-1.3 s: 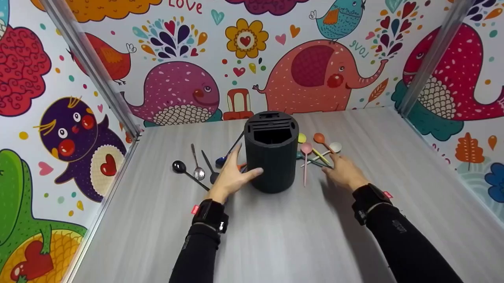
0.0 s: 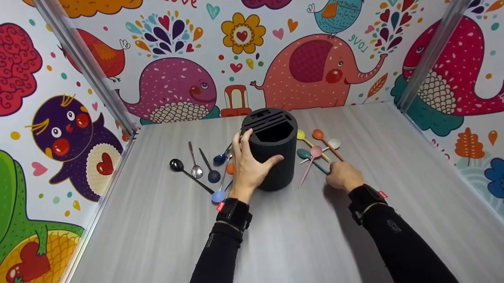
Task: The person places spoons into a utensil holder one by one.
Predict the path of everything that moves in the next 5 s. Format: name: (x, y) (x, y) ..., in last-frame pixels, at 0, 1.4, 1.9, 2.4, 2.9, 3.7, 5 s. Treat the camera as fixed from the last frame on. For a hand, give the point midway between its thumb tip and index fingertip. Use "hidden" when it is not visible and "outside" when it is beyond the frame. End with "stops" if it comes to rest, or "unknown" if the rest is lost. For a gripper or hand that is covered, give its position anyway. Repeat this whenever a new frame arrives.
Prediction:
pink spoon: (310, 164) (316, 146) (305, 95) (286, 114) (282, 127) (267, 131) (267, 131)
right hand: (332, 182) (316, 158) (303, 105) (286, 118) (284, 130) (308, 126) (320, 171)

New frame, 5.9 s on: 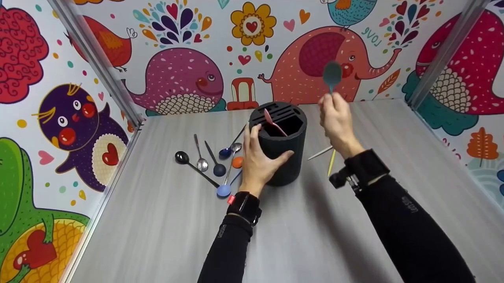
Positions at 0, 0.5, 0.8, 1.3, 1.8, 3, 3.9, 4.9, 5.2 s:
dark teal spoon: (332, 96) (307, 95) (301, 112) (285, 127) stops
yellow spoon: (332, 157) (332, 157) (332, 157) (332, 157) (332, 157) (327, 155) (323, 128) (311, 91) (300, 117)
right hand: (322, 103) (299, 98) (291, 106) (298, 105) (331, 112) (336, 167) (324, 136) (305, 94) (290, 101)

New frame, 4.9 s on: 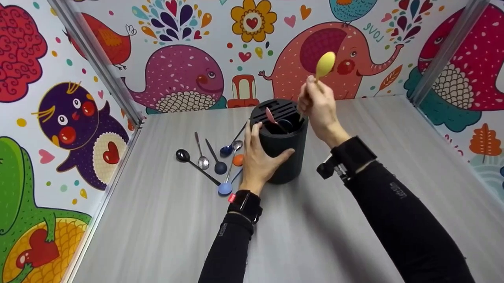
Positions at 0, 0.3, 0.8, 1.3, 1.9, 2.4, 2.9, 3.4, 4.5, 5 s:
yellow spoon: (313, 88) (302, 114) (290, 125) stops
burnt-orange spoon: (343, 142) (343, 142) (343, 142) (343, 142) (343, 142) (340, 140) (341, 151) (343, 160) (338, 115) (329, 86)
right hand: (307, 91) (291, 98) (296, 98) (321, 100) (342, 126) (336, 146) (342, 161) (343, 165) (330, 113) (325, 87)

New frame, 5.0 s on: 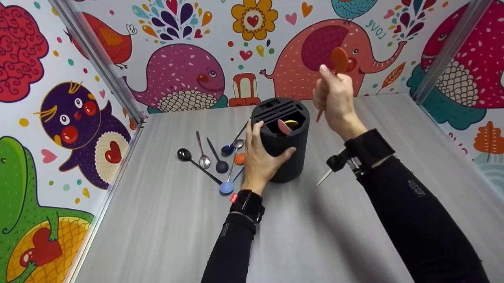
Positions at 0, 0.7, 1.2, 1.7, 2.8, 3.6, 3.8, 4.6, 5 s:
burnt-orange spoon: (330, 83) (302, 102) (286, 119) stops
white spoon: (329, 172) (329, 172) (329, 172) (329, 172) (334, 168) (345, 158) (345, 157) (337, 113) (333, 87)
right hand: (327, 84) (294, 96) (290, 95) (309, 94) (334, 165) (345, 168) (345, 164) (332, 113) (332, 90)

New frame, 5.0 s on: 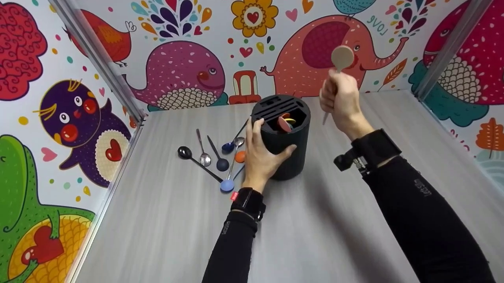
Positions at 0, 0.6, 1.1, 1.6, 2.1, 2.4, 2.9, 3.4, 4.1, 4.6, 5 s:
white spoon: (334, 83) (303, 96) (293, 122) stops
light blue spoon: (236, 175) (236, 175) (236, 175) (236, 175) (236, 175) (236, 175) (236, 175) (240, 171) (244, 168) (242, 184) (255, 177)
left hand: (278, 137) (278, 137) (279, 136) (279, 136) (280, 136) (280, 134) (274, 133) (244, 149) (241, 174) (247, 175) (248, 178)
right hand: (333, 86) (295, 85) (299, 81) (286, 102) (286, 110) (288, 110) (290, 111) (295, 110) stops

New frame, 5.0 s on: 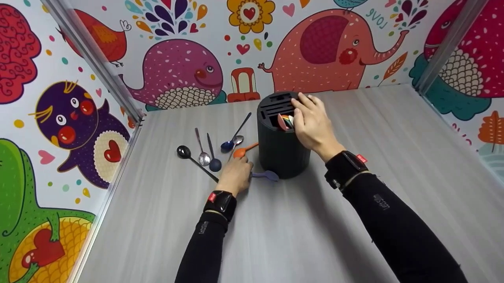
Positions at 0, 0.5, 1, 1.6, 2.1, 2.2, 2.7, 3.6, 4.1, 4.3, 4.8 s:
light blue spoon: (255, 175) (257, 174) (234, 126) (257, 91) (266, 104) (268, 107) (275, 118) stops
long silver spoon: (231, 156) (231, 156) hidden hidden hidden hidden hidden (232, 152) (233, 154) (236, 153) (235, 130)
left hand: (248, 176) (258, 182) (245, 133) (269, 96) (280, 87) (279, 85) (244, 94) (236, 154) (237, 158) (240, 155) (237, 134)

